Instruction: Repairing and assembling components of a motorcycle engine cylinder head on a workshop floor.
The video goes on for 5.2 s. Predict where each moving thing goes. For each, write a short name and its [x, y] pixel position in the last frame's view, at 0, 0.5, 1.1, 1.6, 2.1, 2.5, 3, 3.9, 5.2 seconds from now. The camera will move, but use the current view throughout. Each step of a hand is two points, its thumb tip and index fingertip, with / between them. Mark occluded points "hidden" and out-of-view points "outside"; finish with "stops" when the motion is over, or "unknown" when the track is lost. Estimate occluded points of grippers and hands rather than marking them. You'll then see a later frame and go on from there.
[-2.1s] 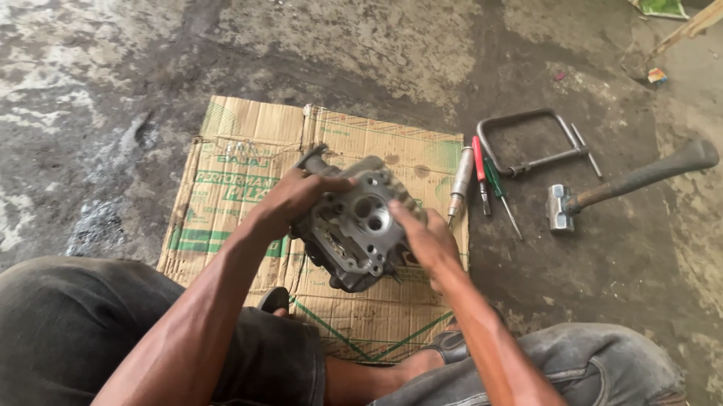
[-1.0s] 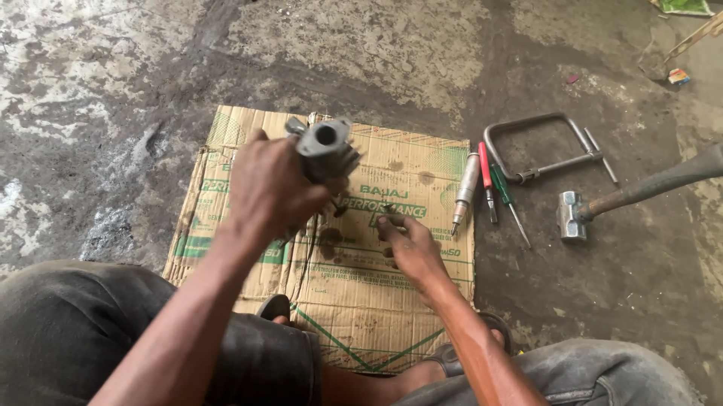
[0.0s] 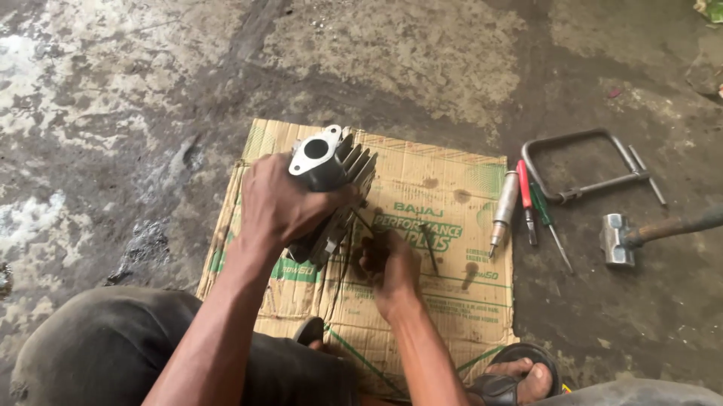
grey metal cylinder head: [328, 197] [341, 197] [361, 199] [379, 207] [408, 213] [393, 222] [388, 234] [389, 237] [400, 252]
dark engine valve: [366, 226] [429, 226] [458, 232] [479, 225] hidden hidden hidden hidden hidden
left hand: [354, 188]/[326, 175] [378, 185]/[328, 184] [394, 177]/[353, 198] [409, 188]/[357, 177] [395, 217]/[365, 165] [387, 247]/[341, 190] [410, 250]/[348, 230] [396, 241]/[343, 223] [393, 257]/[373, 256]
right hand: [386, 231]/[373, 230] [445, 242]/[436, 249] [437, 247]/[448, 243] [422, 228]/[418, 222] [427, 245]/[431, 229] [432, 244]/[425, 232] [422, 221]/[414, 222] [447, 260]/[448, 246] [448, 246]/[456, 243]

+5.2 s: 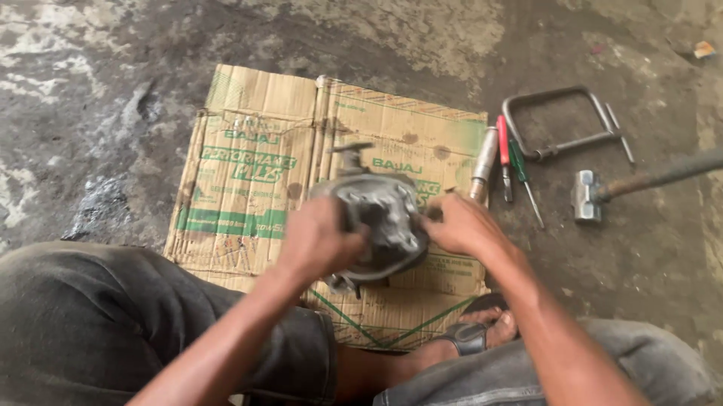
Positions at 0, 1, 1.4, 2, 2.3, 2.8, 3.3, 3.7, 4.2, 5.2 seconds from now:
grey metal cylinder head: [371, 226] [371, 238] [374, 240] [369, 242] [370, 237] [373, 237] [374, 235] stops
left hand: [364, 231]/[343, 230] [347, 182]/[327, 205] [345, 195]/[336, 183] [348, 182]/[340, 173] [331, 185]/[333, 197] [340, 198]/[331, 188] [354, 177]/[348, 191] [361, 170]/[348, 189] stops
right hand: [419, 220]/[427, 217] [441, 209]/[429, 209] [410, 197]/[411, 205] [399, 209]/[395, 201] [404, 200]/[396, 197] [408, 190]/[400, 188] [417, 170]/[394, 201] [411, 170]/[379, 205] [409, 172]/[382, 207] [407, 177]/[382, 206]

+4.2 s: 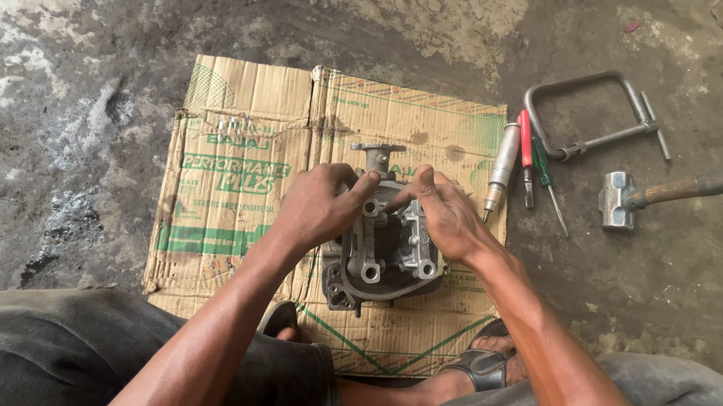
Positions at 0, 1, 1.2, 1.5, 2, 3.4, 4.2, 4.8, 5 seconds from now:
left hand: [374, 175]/[355, 192] [374, 176]/[354, 193] [374, 175]/[352, 195] [373, 175]/[351, 192] [369, 172]/[347, 195] [350, 196]/[346, 220] [371, 208]/[336, 176] [352, 218]/[320, 186] [371, 217]/[338, 184]
right hand: [429, 178]/[394, 211] [429, 184]/[395, 210] [426, 184]/[395, 207] [427, 185]/[389, 207] [419, 180]/[394, 204] [415, 186]/[397, 201] [414, 157]/[397, 183] [430, 166]/[414, 180] [426, 197]/[430, 191]

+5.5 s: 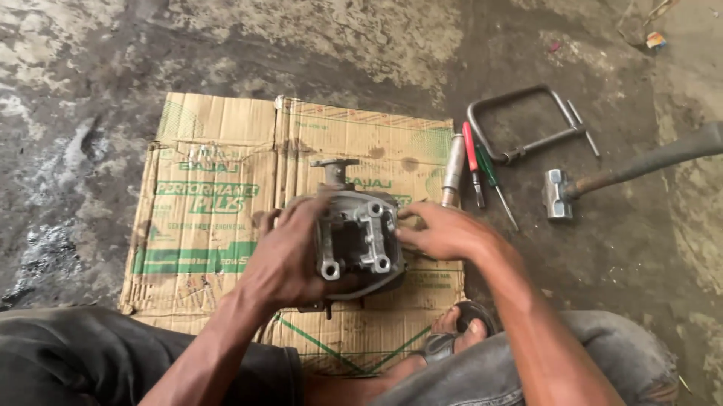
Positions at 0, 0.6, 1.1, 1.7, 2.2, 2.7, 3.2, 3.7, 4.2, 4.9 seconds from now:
grey metal cylinder head: [348, 242] [342, 226] [317, 189] [333, 155] [331, 160] [330, 162] [330, 162] [329, 161] [323, 163] [329, 170]
left hand: [352, 293]/[324, 177] [339, 227]/[304, 165] [305, 137]/[311, 155] [297, 89]/[309, 130] [302, 100]/[307, 117] [294, 98]/[313, 111] [304, 120]/[319, 114] [317, 88]/[280, 117] [326, 83]/[282, 118] [327, 87]/[290, 126]
right hand: [397, 234]/[403, 214] [405, 188]/[398, 208] [402, 177]/[385, 179] [404, 172]/[399, 161] [372, 210]/[403, 173] [358, 201]/[335, 213] [355, 207]/[340, 228] [354, 200]/[342, 229] [410, 224]/[412, 215] [475, 190]/[489, 189]

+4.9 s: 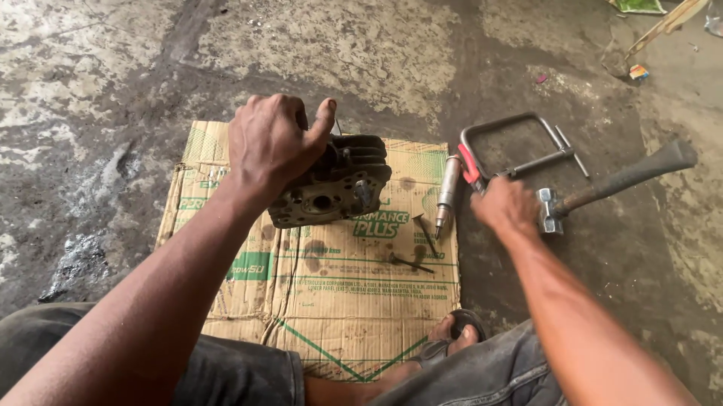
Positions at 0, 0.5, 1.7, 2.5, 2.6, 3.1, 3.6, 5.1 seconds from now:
red-handled pliers: [472, 171] [431, 242] [329, 274] [320, 269] [309, 272] [288, 286] [321, 307] [303, 285]
small metal dowel pin: hidden hidden [347, 215] hidden hidden hidden hidden [353, 229]
left hand: [330, 106]/[297, 141] [331, 101]/[298, 131] [333, 104]/[304, 129] [319, 84]/[299, 132] [314, 85]/[294, 128] [317, 79]/[295, 129] [306, 78]/[292, 104] [316, 90]/[292, 139]
right hand: [478, 201]/[492, 199] [405, 223]/[405, 222] [366, 298]/[347, 279] [363, 282]/[355, 296] [358, 278]/[352, 281] [367, 309]/[367, 294] [363, 290]/[364, 286] [375, 311]/[367, 306]

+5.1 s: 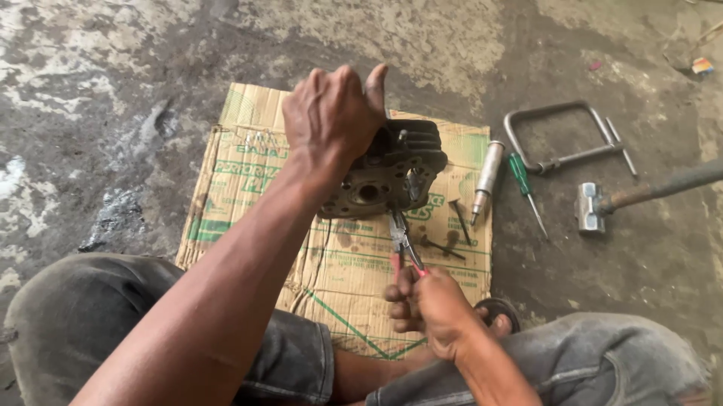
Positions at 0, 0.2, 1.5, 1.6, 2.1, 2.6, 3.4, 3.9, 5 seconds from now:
grey metal cylinder head: [380, 169] [395, 164] [385, 169] [389, 167] [397, 170] [383, 169] [394, 165] stops
red-handled pliers: [404, 253] [423, 244] [417, 253] [420, 252] [428, 254] [430, 265] [474, 266] [462, 273] [373, 258]
small metal dowel pin: [394, 211] [410, 200] [401, 207] [408, 206] [413, 210] [410, 211] [492, 223] hidden [477, 236]
left hand: [382, 66]/[350, 114] [384, 64]/[354, 119] [381, 68]/[351, 118] [380, 67]/[349, 117] [404, 70]/[376, 115] [381, 65]/[355, 114] [385, 71]/[352, 108] [380, 78]/[352, 112] [388, 80]/[358, 116]
right hand: [413, 293]/[407, 288] [427, 280]/[417, 277] [426, 299]/[406, 291] [428, 297]/[411, 288] [433, 300]/[415, 289] [441, 334]/[417, 286] [466, 295]/[450, 260] [456, 287]/[447, 263] [378, 310]/[351, 263]

